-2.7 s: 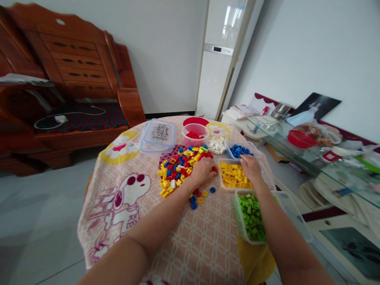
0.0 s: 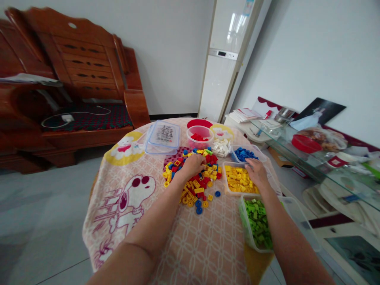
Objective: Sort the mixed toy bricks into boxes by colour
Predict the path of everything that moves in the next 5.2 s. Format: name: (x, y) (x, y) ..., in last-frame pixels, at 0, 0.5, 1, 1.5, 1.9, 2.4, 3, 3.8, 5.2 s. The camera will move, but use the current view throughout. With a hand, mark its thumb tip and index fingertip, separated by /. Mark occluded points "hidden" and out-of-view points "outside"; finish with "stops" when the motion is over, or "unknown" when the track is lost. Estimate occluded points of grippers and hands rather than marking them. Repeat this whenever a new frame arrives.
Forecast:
small yellow toy brick: hidden hidden hidden (208, 170) (228, 169) hidden hidden hidden hidden
small yellow toy brick: hidden hidden hidden hidden hidden hidden (208, 167) (231, 173) hidden
left hand: (202, 166)/(204, 167) (214, 162)/(218, 161) (212, 164)/(218, 162) (206, 173)/(208, 172) (227, 171)/(229, 169) (209, 162)/(214, 160) (205, 170)/(210, 166) (226, 174)/(233, 172) (213, 175)/(217, 175)

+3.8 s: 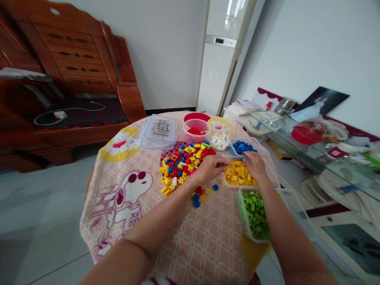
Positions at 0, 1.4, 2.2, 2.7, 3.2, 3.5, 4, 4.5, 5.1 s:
small yellow toy brick: hidden (213, 166) (224, 163) hidden hidden hidden hidden hidden hidden
left hand: (224, 168)/(231, 166) (211, 169)/(215, 169) (222, 166)/(228, 161) (208, 164)/(208, 160) (204, 162)/(209, 159) (207, 160)/(211, 160) (212, 159)/(217, 157) (210, 161)/(218, 158) (202, 169)/(206, 170)

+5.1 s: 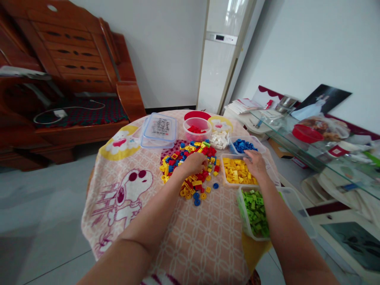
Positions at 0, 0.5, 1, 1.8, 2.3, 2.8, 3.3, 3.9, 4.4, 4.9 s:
small yellow toy brick: (205, 163) (223, 161) hidden hidden hidden hidden hidden hidden hidden hidden
small yellow toy brick: hidden hidden hidden (208, 160) (228, 166) hidden hidden hidden hidden hidden
small yellow toy brick: hidden hidden hidden hidden hidden hidden (211, 166) (226, 162) hidden hidden
left hand: (202, 168)/(206, 169) (218, 164)/(223, 162) (208, 159)/(212, 159) (206, 164)/(208, 164) (224, 169)/(228, 167) (210, 165)/(214, 167) (207, 169)/(211, 171) (221, 166)/(227, 162) (214, 172)/(219, 173) (213, 170)/(217, 169)

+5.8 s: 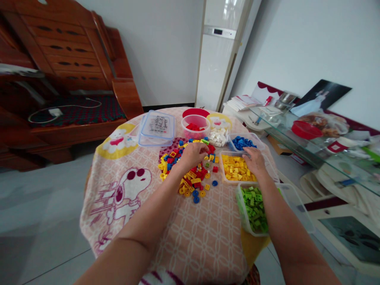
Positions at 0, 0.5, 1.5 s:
small yellow toy brick: hidden (194, 154) (201, 157)
left hand: (205, 154)/(209, 153) (192, 158)/(194, 158) (200, 162)/(201, 161)

